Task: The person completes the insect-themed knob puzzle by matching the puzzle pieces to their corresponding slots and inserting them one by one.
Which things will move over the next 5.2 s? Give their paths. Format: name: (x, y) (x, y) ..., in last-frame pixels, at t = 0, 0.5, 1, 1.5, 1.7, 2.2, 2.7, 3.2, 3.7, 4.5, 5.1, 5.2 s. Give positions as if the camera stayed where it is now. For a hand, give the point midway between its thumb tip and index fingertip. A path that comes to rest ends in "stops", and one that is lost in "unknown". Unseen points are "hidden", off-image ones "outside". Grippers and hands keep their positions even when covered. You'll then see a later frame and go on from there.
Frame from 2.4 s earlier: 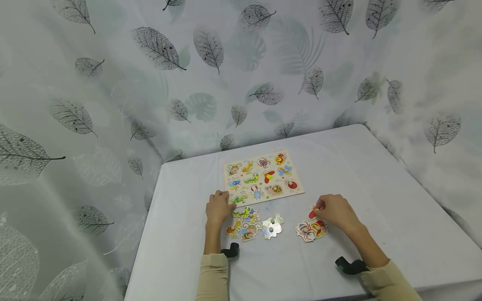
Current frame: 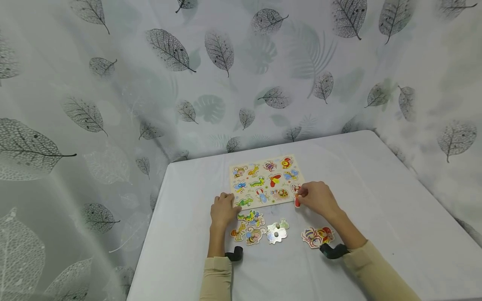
red-winged firefly puzzle piece: (298, 200) (294, 197) (288, 193) (284, 191) (283, 190) (280, 188) (280, 183) (277, 182) (273, 182) stops
right hand: (303, 198) (297, 194) (291, 189) (288, 186) (285, 186) (284, 183) (283, 180) (280, 180) (278, 179) stops

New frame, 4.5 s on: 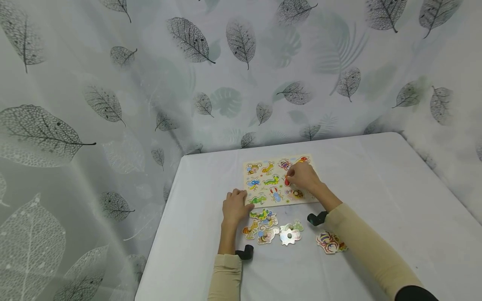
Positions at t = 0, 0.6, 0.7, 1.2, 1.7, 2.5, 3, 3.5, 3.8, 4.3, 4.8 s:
right hand: (291, 177) (291, 178) (292, 179) (296, 179) (302, 184) (308, 192) (310, 196) (317, 208) (321, 221) (326, 235) (329, 245)

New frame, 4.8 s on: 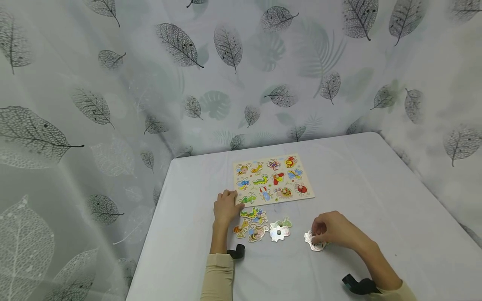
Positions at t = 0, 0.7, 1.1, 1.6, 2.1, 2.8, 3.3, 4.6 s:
striped spider puzzle piece: (314, 239) (313, 239) (309, 230) (306, 222) (301, 212) (296, 196) (293, 191) (285, 179)
right hand: (315, 238) (316, 240) (312, 231) (310, 222) (305, 214) (299, 197) (295, 192) (287, 181)

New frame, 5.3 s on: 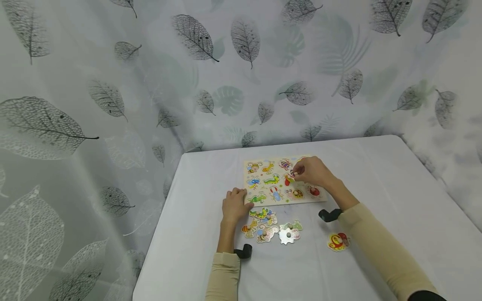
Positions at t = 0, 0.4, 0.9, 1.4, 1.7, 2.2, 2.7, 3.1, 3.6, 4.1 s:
striped spider puzzle piece: (293, 173) (291, 170) (286, 165) stops
right hand: (296, 176) (294, 173) (290, 168) (288, 166) (287, 165) (286, 165) (285, 165) (285, 165) (285, 165) (289, 164)

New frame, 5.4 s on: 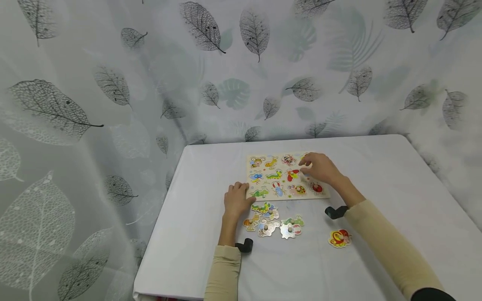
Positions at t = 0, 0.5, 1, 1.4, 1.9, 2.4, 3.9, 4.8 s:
right hand: (303, 169) (309, 174) (312, 180) (313, 183) (313, 188) (314, 196) (333, 223) (341, 239)

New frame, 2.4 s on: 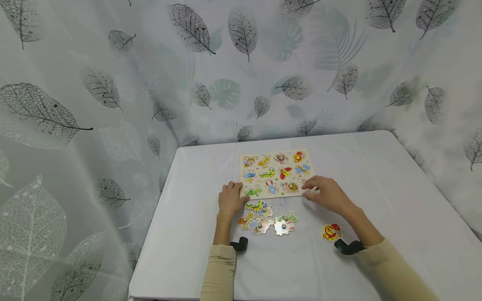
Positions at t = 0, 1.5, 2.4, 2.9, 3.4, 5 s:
yellow and red butterfly puzzle piece: (331, 232) (331, 232) (332, 232) (332, 232) (330, 229) (320, 201)
right hand: (305, 192) (325, 218) (332, 232) (336, 234) (336, 230) (325, 200)

